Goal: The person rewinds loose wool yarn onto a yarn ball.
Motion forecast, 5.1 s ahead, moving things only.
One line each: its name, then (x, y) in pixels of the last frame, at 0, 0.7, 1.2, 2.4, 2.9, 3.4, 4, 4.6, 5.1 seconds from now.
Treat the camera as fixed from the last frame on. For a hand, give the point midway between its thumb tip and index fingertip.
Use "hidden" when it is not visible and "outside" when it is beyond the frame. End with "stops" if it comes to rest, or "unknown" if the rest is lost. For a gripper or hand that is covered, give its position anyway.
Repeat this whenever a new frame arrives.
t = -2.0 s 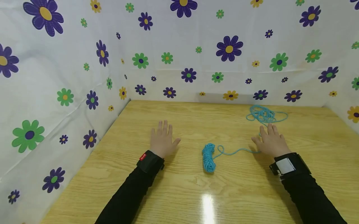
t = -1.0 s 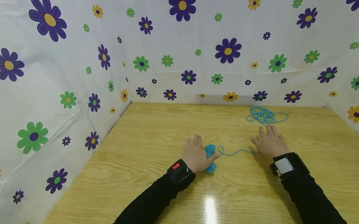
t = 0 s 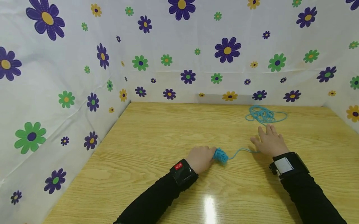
blue yarn ball with loose tail: (218, 154) (222, 140) (219, 133) (207, 131) (216, 141) (218, 135) (213, 113) (205, 116) (209, 133)
left hand: (206, 152) (211, 139) (207, 130) (198, 126) (205, 135) (203, 131) (197, 114) (194, 114) (198, 125)

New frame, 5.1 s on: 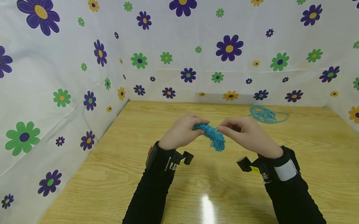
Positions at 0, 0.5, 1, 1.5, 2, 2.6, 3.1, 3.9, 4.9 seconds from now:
blue yarn ball with loose tail: (211, 134) (221, 140) (221, 118) (211, 107) (210, 116) (223, 135) (224, 117) (214, 121) (223, 118)
left hand: (200, 126) (207, 132) (201, 116) (194, 107) (200, 114) (207, 127) (205, 113) (204, 117) (204, 114)
right hand: (211, 130) (220, 120) (208, 123) (200, 128) (206, 129) (219, 119) (206, 123) (212, 126) (213, 123)

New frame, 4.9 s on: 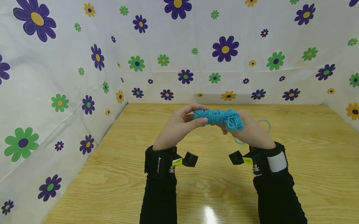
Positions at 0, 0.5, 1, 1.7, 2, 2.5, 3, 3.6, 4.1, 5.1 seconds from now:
blue yarn ball with loose tail: (219, 118) (210, 109) (210, 121) (222, 131) (218, 118) (211, 111) (217, 132) (226, 132) (220, 110) (219, 138)
left hand: (200, 115) (195, 108) (200, 119) (204, 125) (199, 115) (196, 110) (206, 126) (208, 124) (202, 110) (206, 131)
right hand: (210, 124) (204, 128) (210, 126) (213, 124) (202, 126) (200, 133) (214, 130) (216, 128) (201, 131) (221, 123)

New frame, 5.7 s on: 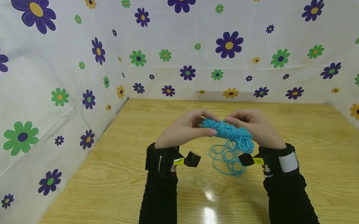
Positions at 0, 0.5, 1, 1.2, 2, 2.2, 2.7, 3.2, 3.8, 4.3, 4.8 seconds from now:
blue yarn ball with loose tail: (227, 132) (227, 113) (217, 110) (214, 117) (229, 137) (229, 125) (220, 108) (212, 124) (225, 134) (224, 117) (218, 109)
left hand: (209, 126) (206, 112) (203, 111) (204, 116) (212, 128) (208, 120) (202, 107) (201, 120) (206, 127) (203, 114) (200, 109)
right hand: (218, 121) (204, 124) (208, 129) (213, 127) (223, 119) (220, 123) (207, 128) (214, 128) (216, 122) (209, 123) (210, 127)

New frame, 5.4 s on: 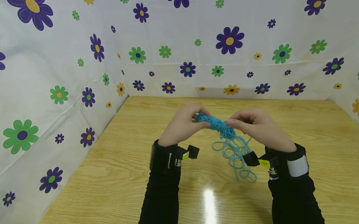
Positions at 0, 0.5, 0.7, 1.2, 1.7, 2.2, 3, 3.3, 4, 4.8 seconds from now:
blue yarn ball with loose tail: (215, 124) (226, 136) (225, 132) (220, 112) (211, 98) (206, 103) (218, 137) (223, 142) (226, 124) (212, 101)
left hand: (203, 121) (207, 128) (205, 125) (198, 111) (192, 102) (192, 104) (205, 130) (209, 134) (205, 120) (195, 103)
right hand: (220, 122) (224, 119) (223, 119) (223, 123) (209, 127) (216, 127) (230, 117) (232, 113) (218, 124) (206, 132)

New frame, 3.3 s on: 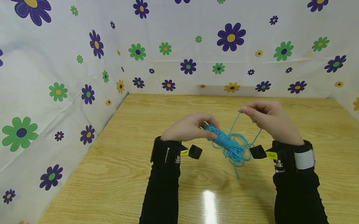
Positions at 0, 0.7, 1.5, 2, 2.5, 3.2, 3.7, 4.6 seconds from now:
blue yarn ball with loose tail: (224, 141) (227, 122) (213, 99) (216, 117) (222, 133) (226, 121) (221, 106) (219, 110)
left hand: (210, 132) (206, 118) (196, 101) (203, 114) (208, 126) (205, 116) (200, 105) (202, 108)
right hand: (233, 111) (219, 123) (207, 130) (224, 122) (232, 116) (222, 120) (208, 127) (204, 138)

